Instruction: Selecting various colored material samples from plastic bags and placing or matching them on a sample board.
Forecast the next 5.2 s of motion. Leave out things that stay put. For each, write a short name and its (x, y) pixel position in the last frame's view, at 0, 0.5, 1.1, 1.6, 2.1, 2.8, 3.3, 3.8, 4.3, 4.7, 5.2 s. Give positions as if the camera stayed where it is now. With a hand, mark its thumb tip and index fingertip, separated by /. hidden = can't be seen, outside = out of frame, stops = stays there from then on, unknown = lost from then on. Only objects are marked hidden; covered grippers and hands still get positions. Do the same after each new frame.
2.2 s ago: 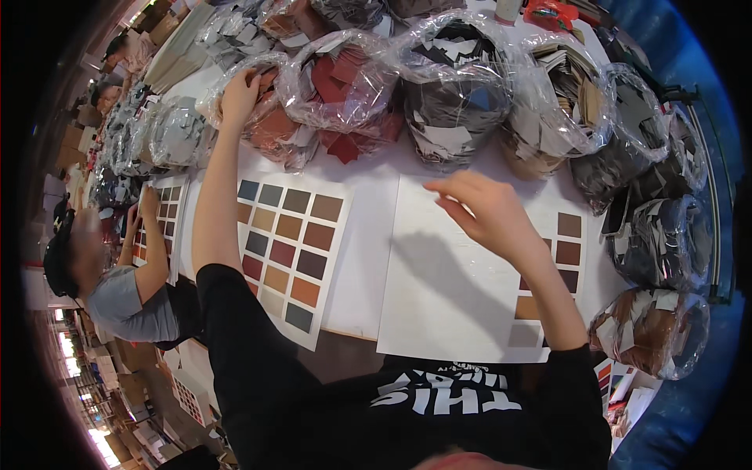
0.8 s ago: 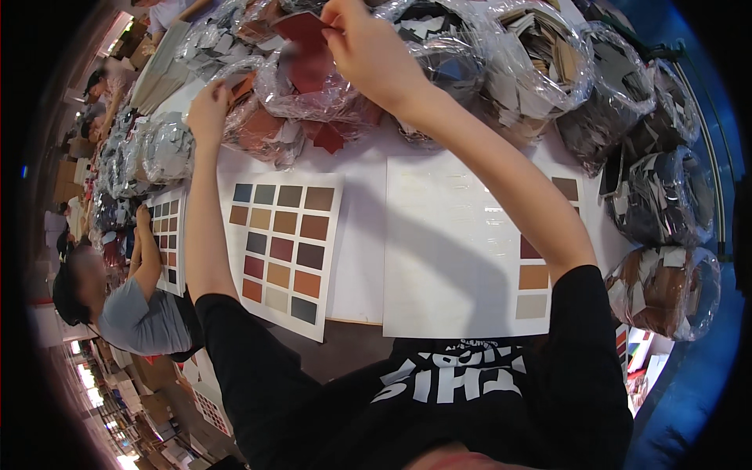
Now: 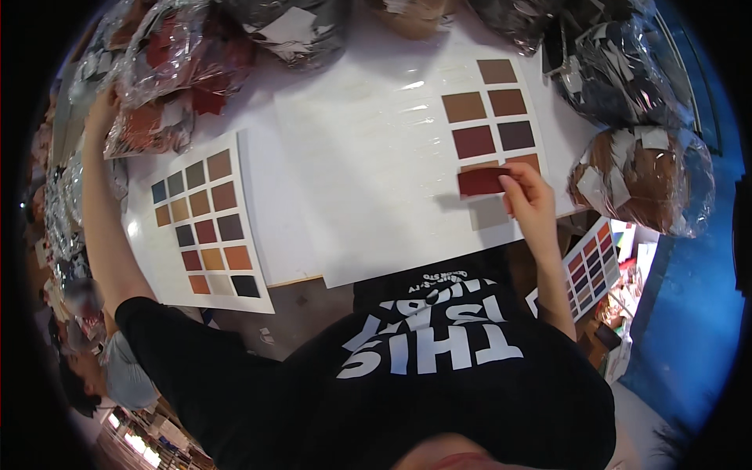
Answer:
dark red swatch: (483, 181) (438, 190) stops
burnt orange swatch: hidden hidden (133, 152) (432, 239) (424, 237) (445, 226) stops
left hand: (116, 98)/(116, 82) (116, 90)/(114, 81) (117, 155)/(123, 142) (420, 231)/(416, 227) (406, 241)/(412, 231) (408, 261)/(410, 247) (426, 260)/(429, 235) (429, 257)/(441, 231) (388, 124)/(415, 92) outside outside
right hand: (502, 180)/(499, 175) (456, 188)/(462, 192) (454, 188)/(462, 195) (451, 188)/(457, 195) (453, 234)/(452, 215) (465, 227)/(468, 229) (464, 223)/(465, 227) (462, 223)/(474, 226) (482, 172)/(495, 176) (478, 77)/(488, 78) outside

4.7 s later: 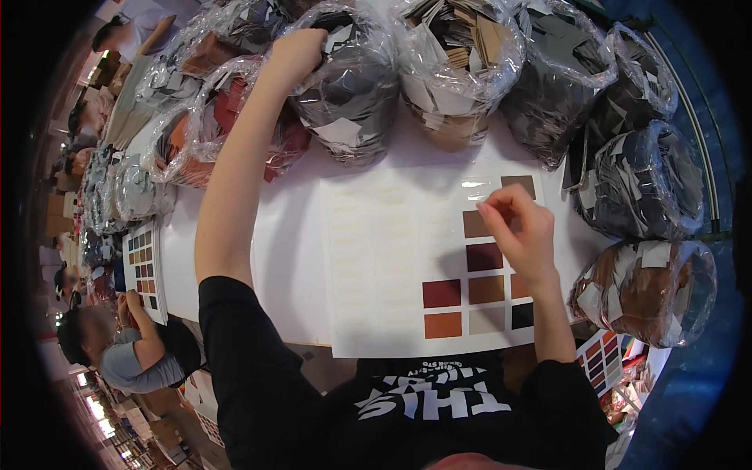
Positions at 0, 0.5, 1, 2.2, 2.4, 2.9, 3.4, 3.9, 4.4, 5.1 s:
tan swatch: hidden hidden (479, 40) (438, 232) stops
charcoal swatch: hidden hidden (306, 21) (426, 275) (422, 260) (425, 262) (418, 265) (438, 261) stops
left hand: (316, 48)/(324, 37) (311, 37)/(310, 32) (291, 11)/(294, 14) (413, 281)/(417, 262) (414, 268)/(412, 262) (414, 266)/(413, 263) (399, 274)/(407, 261) (407, 295)/(410, 280) (421, 291)/(425, 269) (459, 278)/(467, 253)
right hand: (481, 206)/(491, 207) (497, 37)/(498, 24) (498, 21)/(499, 15) (452, 226)/(461, 234) (451, 228)/(459, 236) (451, 226)/(459, 236) (440, 278)/(443, 270) (457, 261)/(463, 268) (455, 261)/(462, 268) (517, 272)/(532, 280)

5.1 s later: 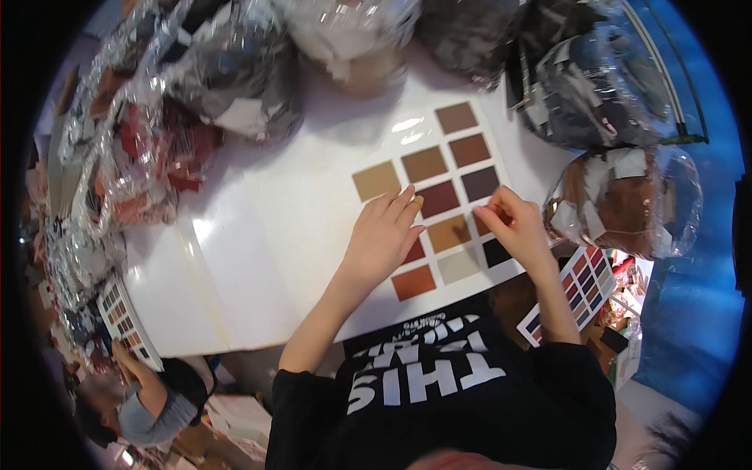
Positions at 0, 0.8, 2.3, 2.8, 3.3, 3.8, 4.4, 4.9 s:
slate gray swatch: hidden hidden (412, 184) (414, 174) (417, 179) (368, 170) (366, 149) (360, 145)
left hand: (416, 230)/(418, 201) outside (402, 197)/(395, 191) (405, 182)/(400, 178) (402, 185)/(399, 182) (353, 187)/(353, 179) (358, 192)/(353, 167) (383, 191)/(378, 157)
right hand: (478, 210)/(496, 215) outside (435, 134)/(439, 138) (434, 140)/(437, 146) (429, 143)/(438, 143) (388, 167)/(393, 167) (387, 145)/(392, 152) (405, 153)/(420, 155)

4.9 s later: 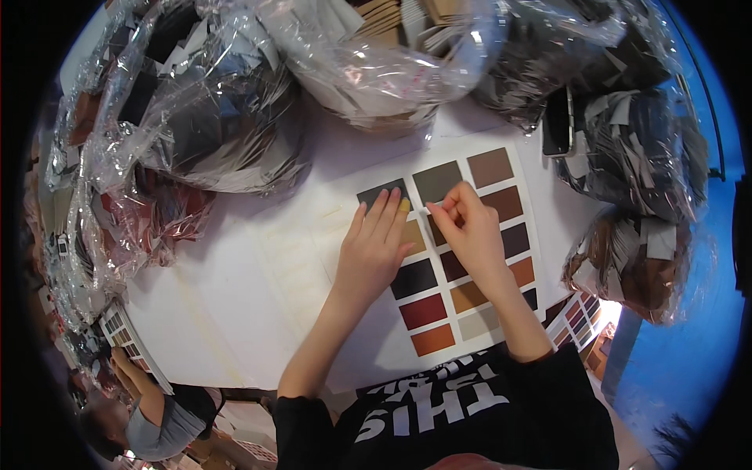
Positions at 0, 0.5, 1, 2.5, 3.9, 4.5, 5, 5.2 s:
caramel brown swatch: hidden hidden hidden (368, 254) (349, 259) stops
blue swatch: hidden hidden hidden (350, 332) (379, 313) (332, 222) (338, 220) (340, 221)
left hand: (406, 244)/(401, 206) (639, 183)/(658, 170) (668, 91)/(669, 88) (321, 335)/(316, 336) (343, 310)/(341, 314) (319, 267)/(301, 239) (327, 260)/(317, 231) (330, 260)/(324, 233)
right hand: (434, 207)/(451, 209) (538, 305)/(552, 306) (651, 332)/(655, 341) (396, 248)/(404, 249) (376, 318)/(377, 302) (354, 211)/(366, 213) stops

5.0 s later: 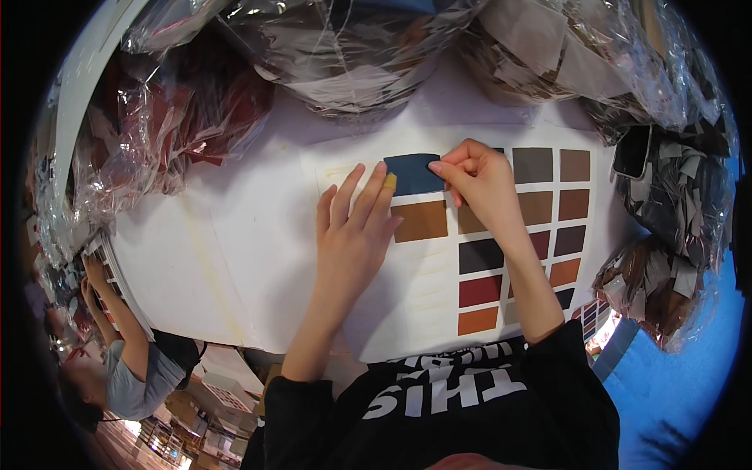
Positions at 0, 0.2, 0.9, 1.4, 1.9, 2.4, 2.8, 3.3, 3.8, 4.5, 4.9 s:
white sample board: (456, 254) (456, 254) (460, 241) (111, 286) stops
white sample board: (89, 70) (89, 70) (89, 70) (89, 70) hidden (383, 292) (473, 236) (465, 252) (455, 240) (452, 252) (452, 252)
blue swatch: (414, 174) (413, 175) (150, 332) (150, 332) (150, 332) (150, 332) (150, 332) hidden hidden hidden hidden
burnt orange swatch: hidden hidden hidden hidden hidden hidden hidden hidden hidden (93, 117) (78, 214)
left hand: (389, 217)/(389, 182) (391, 218)/(395, 185) (445, 227)/(453, 189) (414, 343)/(409, 329) (388, 327)/(386, 311) (250, 315)/(253, 289) (296, 307)/(314, 271) (321, 321)/(313, 288) (326, 311)/(314, 283) (90, 127)/(83, 115) (78, 234)/(73, 226)
right hand: (435, 164)/(445, 170) (433, 169)/(446, 173) (580, 230)/(591, 212) (384, 205)/(365, 150) unknown

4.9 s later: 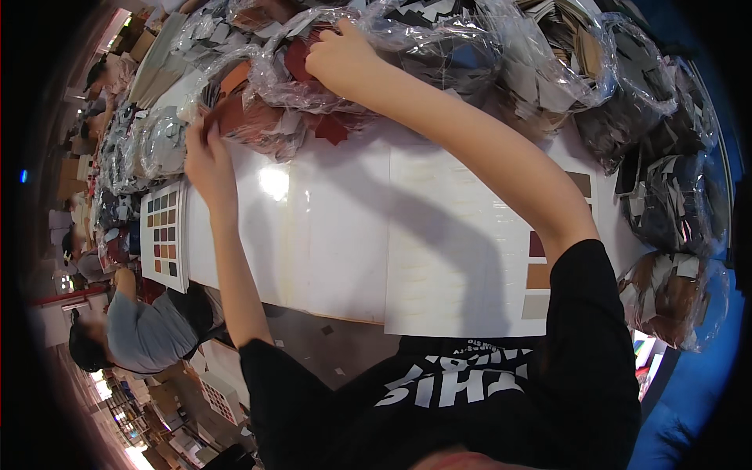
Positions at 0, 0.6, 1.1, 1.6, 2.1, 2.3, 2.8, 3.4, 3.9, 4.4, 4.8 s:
burnt orange swatch: (223, 115) (385, 275) (424, 295) (477, 332) (488, 325) (487, 320) (484, 316) (484, 317) (495, 306) stops
dark red swatch: hidden (297, 61) (310, 52) (528, 268) (500, 275) stops
left hand: (216, 127)/(212, 121) (373, 281)/(370, 274) (413, 300)/(411, 298) (458, 320)/(461, 318) (480, 322)/(478, 316) (477, 312)/(476, 310) (477, 305)/(474, 305) (469, 311)/(471, 309) (459, 327)/(469, 313) (471, 332)/(482, 313) (471, 331)/(483, 310)
right hand: (332, 71)/(327, 73) (325, 88)/(322, 84) (344, 37)/(338, 14) (543, 264)/(546, 265) (514, 274)/(518, 281) (514, 275)/(518, 282) (512, 276)/(517, 284) (507, 314)/(511, 307) (509, 306)/(514, 314) (507, 306)/(512, 314) (507, 303)/(526, 313)

